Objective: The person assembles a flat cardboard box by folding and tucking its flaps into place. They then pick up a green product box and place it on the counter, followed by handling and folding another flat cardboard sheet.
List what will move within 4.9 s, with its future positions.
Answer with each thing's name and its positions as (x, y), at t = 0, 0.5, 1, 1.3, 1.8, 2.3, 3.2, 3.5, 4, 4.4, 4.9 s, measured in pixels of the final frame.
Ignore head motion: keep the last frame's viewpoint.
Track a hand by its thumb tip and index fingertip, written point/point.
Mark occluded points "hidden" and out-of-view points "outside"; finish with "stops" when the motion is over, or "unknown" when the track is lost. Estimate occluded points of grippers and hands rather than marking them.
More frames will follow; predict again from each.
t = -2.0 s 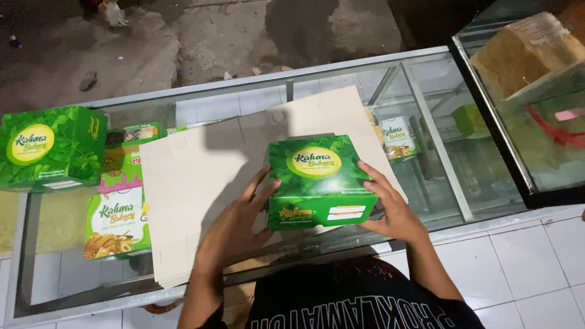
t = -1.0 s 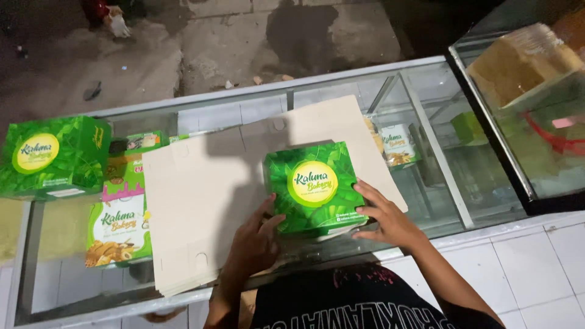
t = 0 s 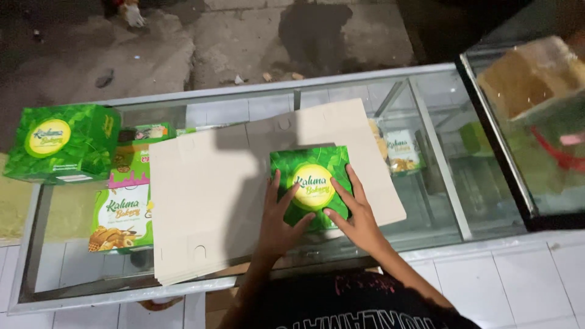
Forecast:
green Kaluna Bakery box: (311, 188) (318, 194) (320, 201) (310, 201) (251, 207) (235, 200) (272, 181) (256, 184) (134, 229) (80, 154) (112, 120)
left hand: (313, 218)/(297, 185) (307, 213)/(289, 185) (308, 215)/(290, 186) (301, 215)/(285, 188) (251, 225)/(236, 198) (191, 218)/(168, 203) (200, 228)/(193, 209) (202, 220)/(194, 201) (153, 268)/(130, 223) (130, 199)/(67, 143) (139, 155)/(116, 129)
right hand: (326, 212)/(332, 179) (331, 213)/(339, 178) (334, 215)/(340, 182) (330, 213)/(337, 181) (287, 220)/(289, 189) (277, 217)/(286, 182) (322, 197)/(331, 167) (309, 202)/(321, 169) (213, 250)/(209, 202) (177, 194)/(176, 132) (176, 161)/(182, 116)

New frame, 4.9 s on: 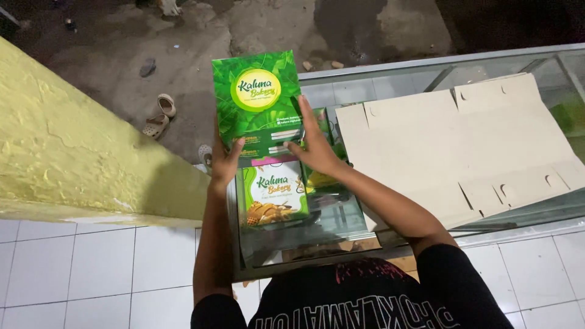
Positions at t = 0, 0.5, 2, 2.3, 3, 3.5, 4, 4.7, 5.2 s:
green Kaluna Bakery box: (258, 99) (248, 94) (207, 95) stops
flat die-cut cardboard box sheet: (460, 154) (460, 154) (432, 144) (463, 133) (552, 110) (465, 135) (448, 134) (455, 133) (459, 127)
left hand: (244, 140)/(221, 115) (254, 148)/(222, 120) (288, 201)/(263, 193) (277, 200)/(260, 195) (269, 208)/(258, 206) (286, 221)/(260, 218) (267, 188)/(257, 206) (422, 199)/(411, 162) (440, 217)/(442, 178)
right hand: (287, 144)/(303, 98) (275, 144)/(307, 97) (462, 150)/(496, 131) (472, 148)/(489, 137) (515, 130)/(525, 104) (485, 145)/(481, 141) (474, 152)/(492, 155) (478, 150)/(493, 130) (480, 149)/(495, 139)

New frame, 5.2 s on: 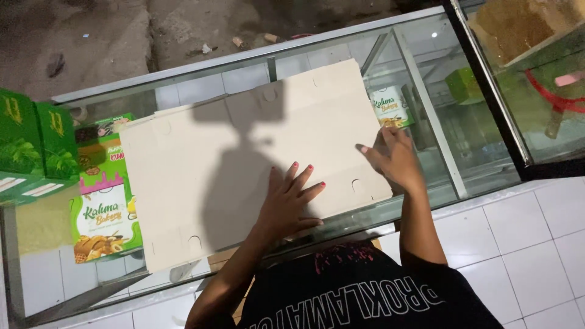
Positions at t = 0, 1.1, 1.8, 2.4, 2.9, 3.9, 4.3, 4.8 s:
flat die-cut cardboard box sheet: (254, 163) (249, 165) (252, 164) (249, 167) (256, 163) (265, 165) (258, 160) (269, 163)
left hand: (321, 226)/(322, 186) (323, 223)/(321, 182) (325, 226)/(324, 185) (326, 219)/(320, 181) (323, 216)/(320, 180) (280, 197)/(275, 166) (281, 182)/(270, 155) (313, 230)/(299, 173)
right hand: (366, 149)/(384, 136) (315, 165)/(321, 128) (327, 117)/(324, 92) (335, 176)/(350, 140) (363, 183)/(361, 151) (364, 150)/(358, 131) (352, 148)/(315, 141) (339, 136)/(305, 139)

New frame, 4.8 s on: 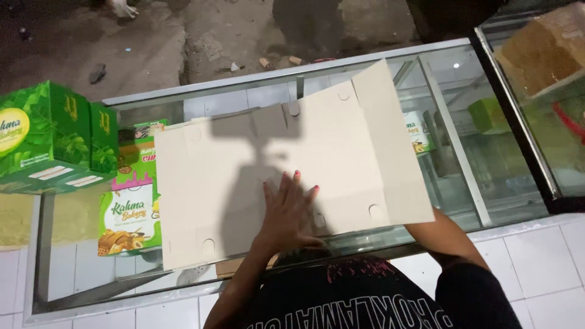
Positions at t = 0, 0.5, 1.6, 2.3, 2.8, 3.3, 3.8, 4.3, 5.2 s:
flat die-cut cardboard box sheet: (288, 174) (287, 170) (262, 163) (302, 168) (286, 171) (267, 175) (275, 172) stops
left hand: (327, 243)/(317, 185) (295, 221)/(300, 199) (334, 221)/(341, 203) (334, 222)/(342, 199) (290, 182)/(301, 169) (201, 171)/(217, 158) (241, 194)/(226, 168) (244, 189)/(227, 169) (251, 202)/(242, 169)
right hand: (358, 151)/(324, 152) (349, 130)/(313, 141) (371, 185)/(344, 186) (352, 165)/(333, 163) (354, 171)/(341, 166) (289, 208)/(290, 169) (304, 177)/(309, 145) (308, 170)/(318, 142) (330, 190)/(327, 166)

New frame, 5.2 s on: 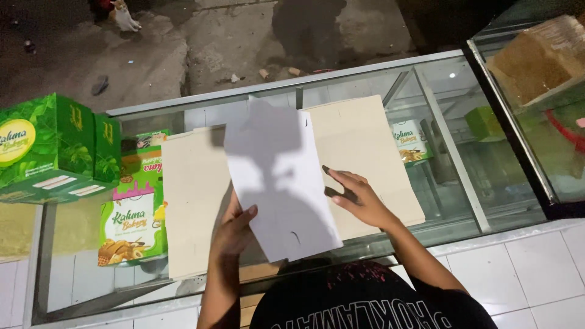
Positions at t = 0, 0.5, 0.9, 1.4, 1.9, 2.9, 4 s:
flat die-cut cardboard box sheet: (282, 181) (310, 147) (271, 167) (250, 190) (255, 188) (259, 190) (265, 195)
left hand: (258, 209)/(248, 178) (311, 176)/(314, 152) (232, 214)/(224, 180) (210, 230)/(197, 206) (217, 219)/(205, 214) (220, 219)/(175, 201) (195, 240)/(198, 221)
right hand: (335, 198)/(331, 174) (342, 209)/(356, 179) (367, 203)/(351, 179) (343, 221)/(312, 202) (315, 196)/(310, 183) (308, 168)/(301, 140) (332, 209)/(327, 195)

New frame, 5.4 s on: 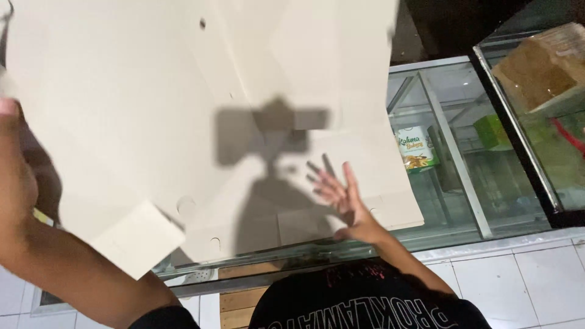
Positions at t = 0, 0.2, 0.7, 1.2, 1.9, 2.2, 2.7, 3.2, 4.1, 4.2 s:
flat die-cut cardboard box sheet: (201, 110) (192, 146) (241, 187) (237, 192) (273, 175) (274, 176) (273, 174) (265, 176) stops
left hand: (33, 142)/outside (43, 157)/(37, 150) (149, 210)/(137, 199) (133, 217)/(120, 196) (181, 185)/(173, 167) stops
right hand: (330, 238)/(344, 163) (358, 175)/(378, 136) (347, 152)/(358, 118) (355, 142)/(349, 122) (396, 153)/(393, 141) (390, 130)/(389, 117) (395, 137)/(378, 118) (340, 173)/(341, 140) (349, 136)/(342, 119) (350, 137)/(342, 120)

